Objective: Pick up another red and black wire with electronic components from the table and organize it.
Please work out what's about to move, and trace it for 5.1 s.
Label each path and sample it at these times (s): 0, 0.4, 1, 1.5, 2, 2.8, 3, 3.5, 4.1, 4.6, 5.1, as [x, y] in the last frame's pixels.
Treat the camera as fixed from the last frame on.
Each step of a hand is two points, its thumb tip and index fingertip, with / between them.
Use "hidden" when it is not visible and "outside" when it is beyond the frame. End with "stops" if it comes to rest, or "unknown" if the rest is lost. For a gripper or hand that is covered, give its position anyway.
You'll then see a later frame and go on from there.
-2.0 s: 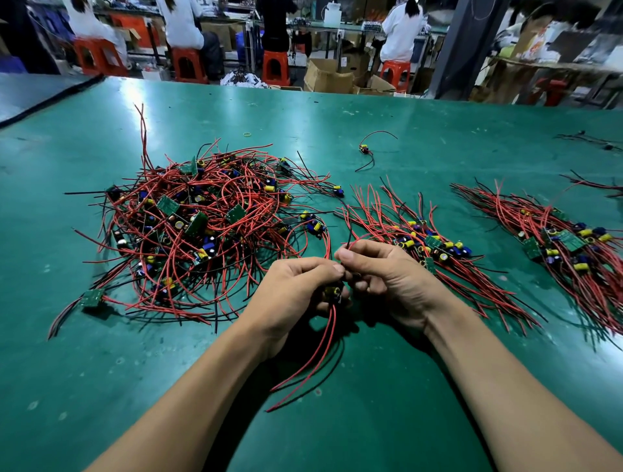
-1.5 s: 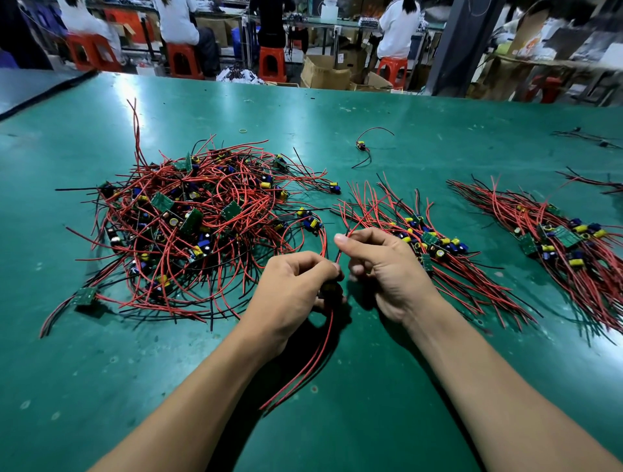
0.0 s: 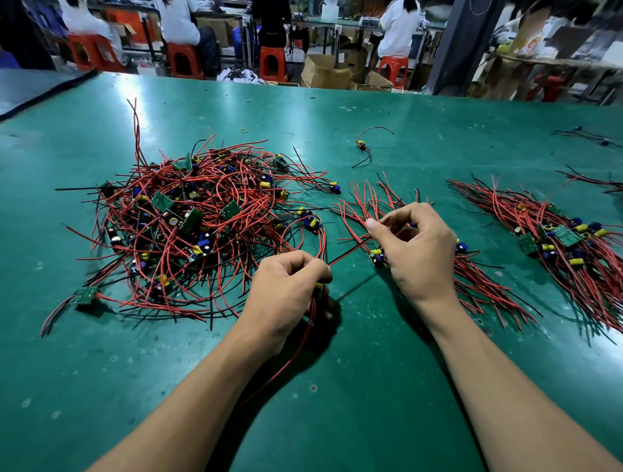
red and black wire with small circuit board: [318, 288] [316, 286] [328, 299] [318, 285] [324, 297] [326, 304] [326, 305] [325, 303] [326, 296] [331, 264] [379, 232]
left hand: [326, 272]/[322, 287] [324, 271]/[321, 285] [341, 288]/[337, 300] [322, 263]/[332, 274] [336, 278]/[339, 290] [339, 287]/[338, 301] [339, 289]/[336, 303] [338, 285]/[337, 300] [341, 274]/[343, 292] [309, 228]/[334, 251] [322, 246]/[320, 237]
right hand: [370, 218]/[383, 226] [381, 212]/[391, 235] [390, 203]/[405, 220] [329, 262]/[316, 256] [333, 247]/[332, 255] [369, 221]/[368, 226] [370, 225]/[367, 223] [373, 221]/[377, 225] [385, 209]/[379, 221] [367, 210]/[368, 225] [369, 231]/[384, 223]

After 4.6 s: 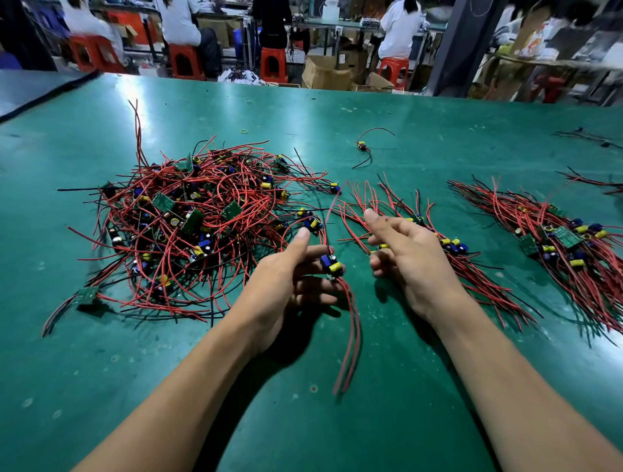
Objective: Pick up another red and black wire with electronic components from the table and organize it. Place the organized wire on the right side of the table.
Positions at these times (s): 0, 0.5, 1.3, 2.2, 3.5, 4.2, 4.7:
red and black wire with small circuit board: [332, 265] [379, 233] hidden hidden hidden hidden hidden
red and black wire with small circuit board: [312, 224] [312, 224] [334, 244] [351, 231] [334, 268] [330, 285] [325, 289]
left hand: [309, 229]/[335, 251] [322, 247]/[320, 238] [324, 263]/[321, 267] [327, 248]/[335, 256] [336, 267]/[346, 265] [338, 273]/[347, 284] [331, 274]/[340, 284]
right hand: [367, 211]/[369, 226] [370, 231]/[384, 224] [350, 248]/[346, 232] [366, 215]/[351, 215] [331, 242]/[328, 249] [346, 233]/[343, 236] [380, 209]/[374, 212]

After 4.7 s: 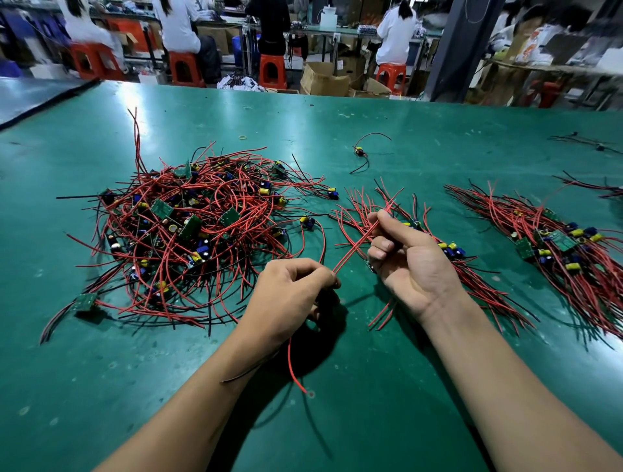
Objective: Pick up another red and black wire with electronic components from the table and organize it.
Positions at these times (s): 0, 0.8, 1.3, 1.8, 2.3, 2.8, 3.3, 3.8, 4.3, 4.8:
red and black wire with small circuit board: [322, 295] [317, 292] [322, 288] [320, 292] [322, 295] [321, 296] [314, 290] [314, 290] [319, 287] [318, 265]
left hand: [329, 279]/[338, 290] [325, 277]/[331, 288] [324, 273]/[334, 285] [329, 277]/[336, 290] [330, 281]/[339, 293] [328, 279]/[336, 291] [324, 273]/[332, 288] [324, 272]/[330, 287] [328, 268]/[331, 282] [312, 242]/[322, 247]
right hand: [377, 215]/[371, 217] [357, 223]/[344, 233] [325, 260]/[319, 264] [343, 236]/[352, 242] [360, 231]/[363, 231] [366, 232]/[359, 220] [370, 224]/[370, 226] [382, 219]/[382, 226] [399, 213]/[393, 228] [360, 239]/[353, 234]

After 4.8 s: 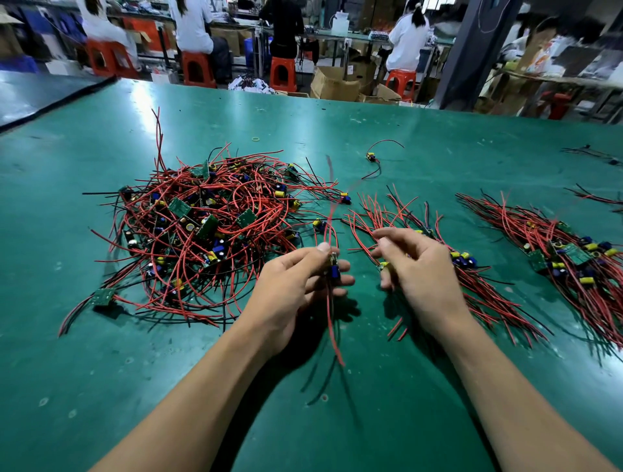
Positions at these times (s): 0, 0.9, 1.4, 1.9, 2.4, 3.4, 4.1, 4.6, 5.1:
red and black wire with small circuit board: [333, 270] [356, 260] [350, 292] [352, 302] [344, 301] [334, 307] [343, 309] [335, 257] [392, 257]
left hand: [329, 247]/[338, 252] [342, 262]/[352, 260] [347, 282]/[353, 278] [354, 292]/[352, 296] [354, 285]/[350, 290] [348, 292]/[344, 297] [356, 294]/[353, 300] [325, 243]/[341, 242] [337, 270]/[346, 260]
right hand: [375, 245]/[368, 240] [351, 250]/[358, 263] [341, 269]/[341, 269] [344, 271]/[362, 278] [367, 234]/[376, 244] [386, 221]/[393, 231] [399, 224]/[388, 236] [329, 269]/[342, 250] [366, 260]/[382, 240]

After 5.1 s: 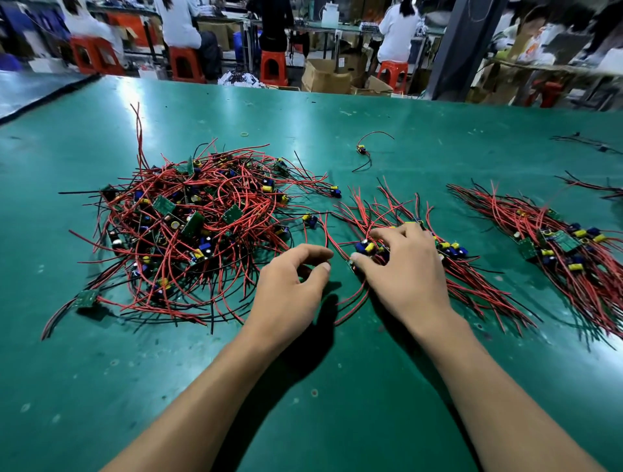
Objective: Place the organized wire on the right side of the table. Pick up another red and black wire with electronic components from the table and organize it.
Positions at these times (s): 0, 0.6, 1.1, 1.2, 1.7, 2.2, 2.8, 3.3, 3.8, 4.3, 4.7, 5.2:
red and black wire with small circuit board: [382, 249] [378, 242] [413, 242] [413, 237] hidden hidden hidden hidden hidden hidden hidden hidden
red and black wire with small circuit board: [310, 221] [310, 221] [310, 221] [310, 221] [310, 221] [310, 221] [310, 221] [313, 224] [326, 233] [365, 214] [339, 226] [340, 277]
left hand: [325, 264]/[334, 254] [325, 269]/[332, 267] [326, 271]/[333, 270] [326, 271]/[333, 270] [326, 271]/[333, 270] [325, 272]/[332, 270] [326, 273]/[332, 270] [314, 272]/[316, 268] [323, 260]/[328, 255] [335, 246]/[357, 276] [312, 237]/[323, 224] [347, 269]/[348, 270]
right hand: [355, 253]/[372, 233] [364, 243]/[372, 232] [402, 232]/[411, 232] [392, 228]/[405, 222] [385, 238]/[398, 217] [365, 250]/[372, 224] [386, 247]/[398, 219] [352, 257]/[356, 255] [352, 228]/[339, 247] [395, 209]/[377, 199] [374, 220]/[349, 207] [346, 236]/[336, 249]

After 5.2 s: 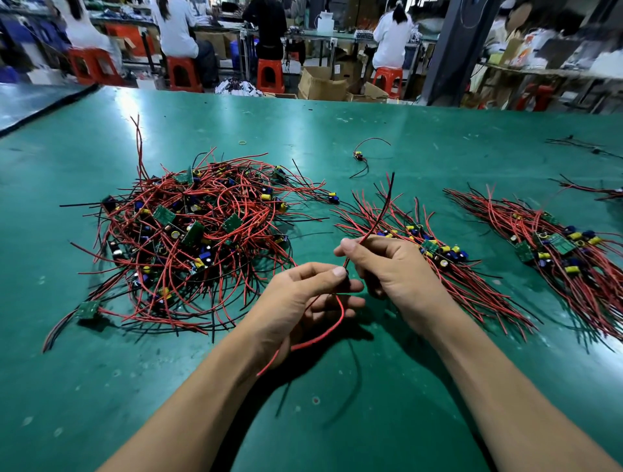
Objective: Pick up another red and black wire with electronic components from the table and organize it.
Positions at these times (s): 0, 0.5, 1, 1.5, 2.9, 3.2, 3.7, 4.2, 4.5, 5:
red and black wire with small circuit board: [340, 283] [347, 278] [335, 287] [333, 286] [329, 293] [322, 291] [333, 272] [323, 238] [331, 240] [341, 276]
left hand: [346, 275]/[348, 276] [348, 276]/[346, 276] [335, 270]/[343, 277] [334, 273]/[341, 275] [337, 281]/[344, 287] [329, 279]/[336, 283] [330, 259]/[338, 259] [317, 241]/[312, 237] [329, 254]/[325, 236] [338, 256]/[339, 263]
right hand: [345, 243]/[335, 256] [339, 259]/[330, 263] [322, 263]/[330, 267] [324, 256]/[324, 265] [389, 213]/[385, 225] [374, 214]/[352, 229] [334, 250]/[325, 256] [339, 248]/[326, 228] [349, 235]/[348, 229] [341, 246]/[334, 254]

